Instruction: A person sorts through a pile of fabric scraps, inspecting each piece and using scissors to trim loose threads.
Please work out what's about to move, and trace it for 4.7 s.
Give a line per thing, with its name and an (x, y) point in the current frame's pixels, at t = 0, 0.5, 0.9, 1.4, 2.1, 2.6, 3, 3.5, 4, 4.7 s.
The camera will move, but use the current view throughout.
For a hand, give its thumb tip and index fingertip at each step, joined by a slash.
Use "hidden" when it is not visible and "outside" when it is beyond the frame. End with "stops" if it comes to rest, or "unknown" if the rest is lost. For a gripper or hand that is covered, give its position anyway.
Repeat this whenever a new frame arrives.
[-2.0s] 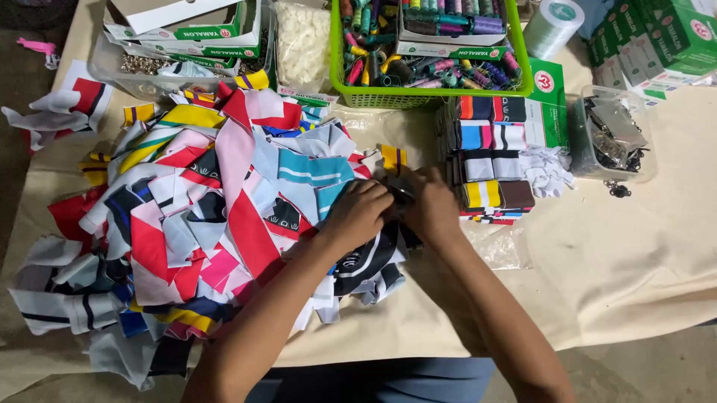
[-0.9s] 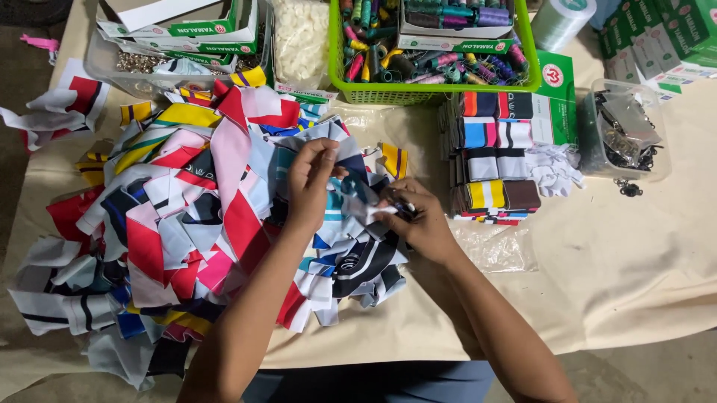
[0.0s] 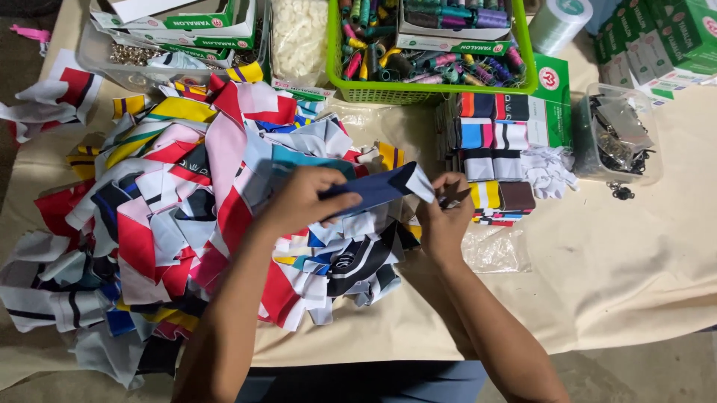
black thread snips: (450, 200) (402, 196) (369, 217) (421, 209) (432, 196) (439, 200) (399, 208) (421, 201) (399, 218) (400, 223)
navy and white fabric strip: (375, 188) (312, 138) (328, 143) stops
yellow fabric strip with purple stripe: (390, 157) (390, 157) (390, 157) (378, 207) (365, 188) (269, 167) (358, 181) (374, 209) (359, 217) (316, 190)
left hand: (359, 197)/(350, 200) (311, 153)/(284, 117) (345, 176)/(359, 170) (374, 210)/(378, 212) (327, 156)/(338, 178) (129, 124)/(152, 118) (373, 186)/(373, 217) (375, 235)/(369, 249) (356, 196)/(353, 215) (260, 154)/(273, 165)
right hand: (422, 185)/(432, 187) (398, 199)/(398, 174) (376, 226)/(368, 212) (388, 202)/(384, 196) (400, 186)/(404, 182) (404, 189)/(407, 188) (378, 209)/(379, 162) (399, 198)/(390, 169) (365, 225)/(365, 203) (372, 215)/(379, 202)

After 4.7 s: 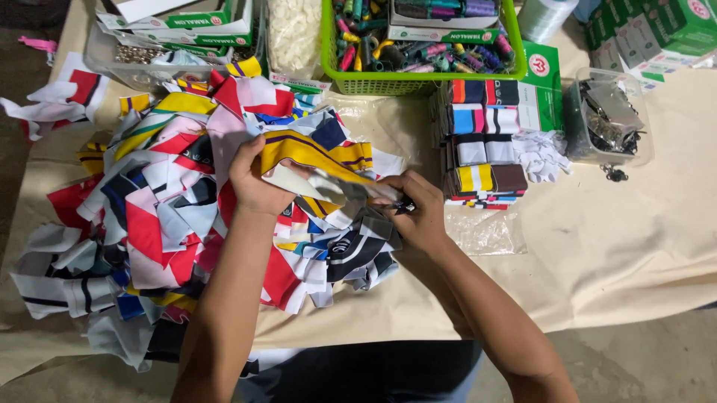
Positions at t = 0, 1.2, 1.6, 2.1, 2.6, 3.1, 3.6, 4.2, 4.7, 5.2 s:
black thread snips: (398, 204) (415, 199) (392, 220) (392, 212) (409, 206) (415, 205) (427, 195) (407, 190) (394, 194) (390, 177)
yellow fabric strip with purple stripe: (314, 162) (375, 171) (367, 178) (356, 172) (363, 183) (365, 193) (371, 200) (363, 197) (352, 194) (343, 197)
left hand: (262, 141)/(275, 151) (370, 169)/(367, 149) (365, 166)/(369, 162) (369, 167)/(367, 158) (371, 187)/(378, 179) (378, 179)/(367, 140) (378, 198)/(385, 156) (376, 181)/(387, 157) (357, 167)/(361, 141) (358, 168)/(365, 143)
right hand: (370, 196)/(377, 185) (393, 175)/(388, 171) (362, 194)/(357, 188) (364, 198)/(363, 169) (383, 197)/(383, 162) (383, 198)/(382, 158) (399, 191)/(396, 160) (378, 186)/(384, 167) (363, 190)/(369, 181) (395, 162)/(397, 201)

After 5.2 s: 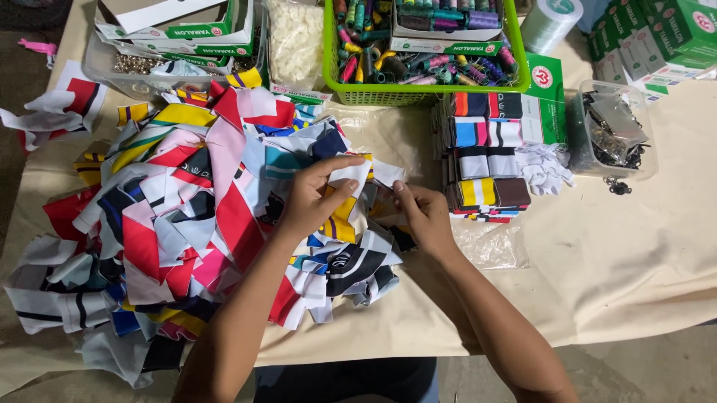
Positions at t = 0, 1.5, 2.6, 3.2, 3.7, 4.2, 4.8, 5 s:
black thread snips: (390, 191) (382, 190) (413, 176) (379, 190) (389, 185) (394, 194) (418, 183) (414, 183)
yellow fabric strip with purple stripe: (342, 213) (344, 216) (358, 209) (345, 194) (344, 199) (362, 205) (380, 201) (376, 211)
left hand: (357, 183)/(364, 158) (368, 196)/(374, 167) (376, 203)/(374, 198) (354, 180)/(360, 153) (358, 180)/(358, 160) (377, 193)/(380, 171) (388, 199)/(383, 169) (393, 205)/(403, 176)
right hand: (394, 177)/(396, 215) (387, 181)/(383, 208) (392, 181)/(394, 198) (382, 182)/(384, 222) (400, 175)/(384, 208) (364, 194)/(371, 211) (394, 182)/(391, 192) (393, 188)/(389, 196)

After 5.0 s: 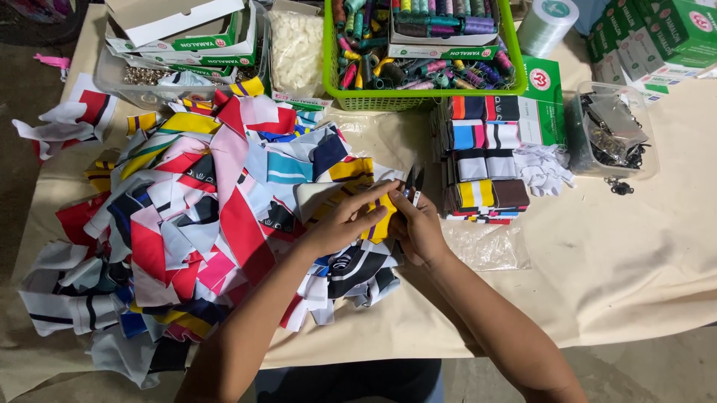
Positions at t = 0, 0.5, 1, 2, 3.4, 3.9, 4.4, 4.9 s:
black thread snips: (412, 186) (393, 198) (399, 198) (386, 199) (385, 202) stops
yellow fabric strip with purple stripe: (374, 214) (364, 213) (349, 199) (356, 214) (358, 217) stops
left hand: (390, 207)/(400, 179) (368, 191)/(373, 184) (354, 191)/(360, 166) (373, 210)/(379, 184) (375, 217)/(382, 187) stops
right hand: (392, 191)/(387, 199) (371, 203)/(374, 182) (396, 186)/(402, 222) (392, 193)/(393, 216) (387, 194)/(392, 221) stops

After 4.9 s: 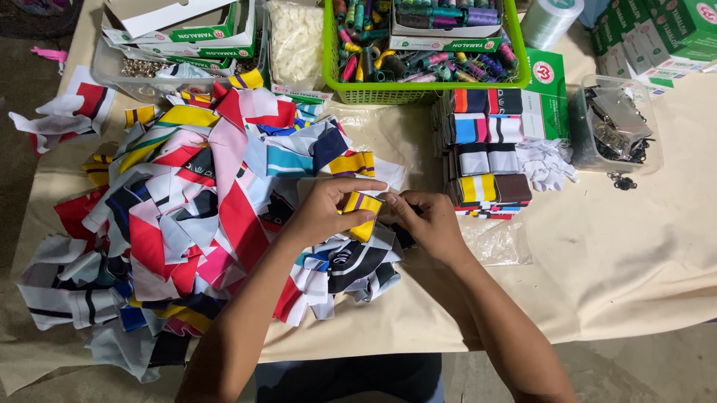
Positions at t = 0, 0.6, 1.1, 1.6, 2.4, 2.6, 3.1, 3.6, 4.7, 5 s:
black thread snips: (387, 200) (387, 200) (390, 201) (388, 202) (387, 204) (388, 205) (387, 206) (386, 206) (430, 188) (539, 140)
small white fabric piece: hidden hidden hidden hidden hidden hidden hidden hidden (391, 177) (488, 152)
left hand: (378, 218)/(385, 184) (380, 217)/(387, 183) (383, 223)/(391, 188) (382, 228)/(391, 186) (386, 229)/(395, 188) (385, 230)/(394, 187) (384, 231)/(395, 189) (385, 236)/(395, 191) (380, 219)/(386, 164) (372, 197)/(372, 151)
right hand: (384, 189)/(389, 220) (385, 189)/(389, 218) (384, 191)/(389, 223) (383, 192)/(391, 224) (385, 196)/(392, 226) (383, 193)/(390, 225) (388, 195)/(395, 227) (387, 197)/(394, 227) (397, 191)/(402, 191) (516, 149)/(522, 162)

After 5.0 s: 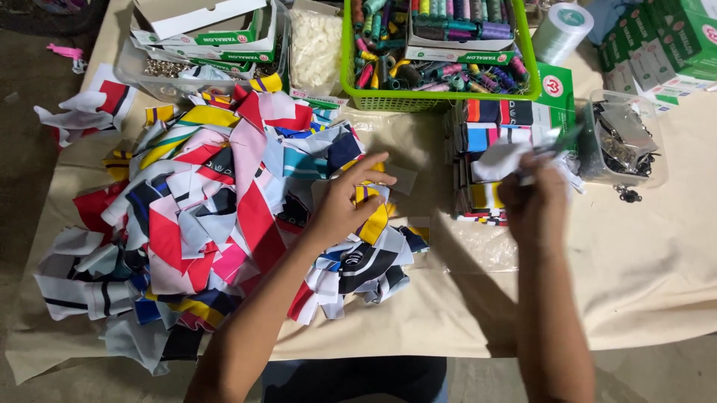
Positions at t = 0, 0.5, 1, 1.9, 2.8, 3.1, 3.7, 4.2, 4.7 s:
black thread snips: (549, 151) (576, 180) (399, 216) (407, 206) (421, 221) (426, 214) (423, 209) (465, 173) (422, 191)
yellow fabric strip with purple stripe: (372, 213) (375, 213) (349, 190) (366, 194) (340, 188) (360, 189) (343, 202) (365, 189) (342, 202)
small white fabric piece: (499, 161) (560, 173) hidden hidden hidden hidden hidden hidden hidden
left hand: (385, 201)/(388, 156) (387, 199)/(391, 158) (320, 144)/(295, 114) (361, 179)/(358, 173) (391, 201)/(395, 199) (310, 147)/(317, 162) (412, 226)/(410, 214) (361, 185)/(361, 188) (397, 218)/(400, 200)
right hand: (527, 159)/(532, 172) (557, 166)/(560, 159) (364, 236)/(392, 244) (384, 228)/(391, 223) (394, 248)/(409, 254) (402, 238)/(419, 251) (400, 232)/(413, 249) (430, 175)/(432, 194) (401, 198)/(410, 214)

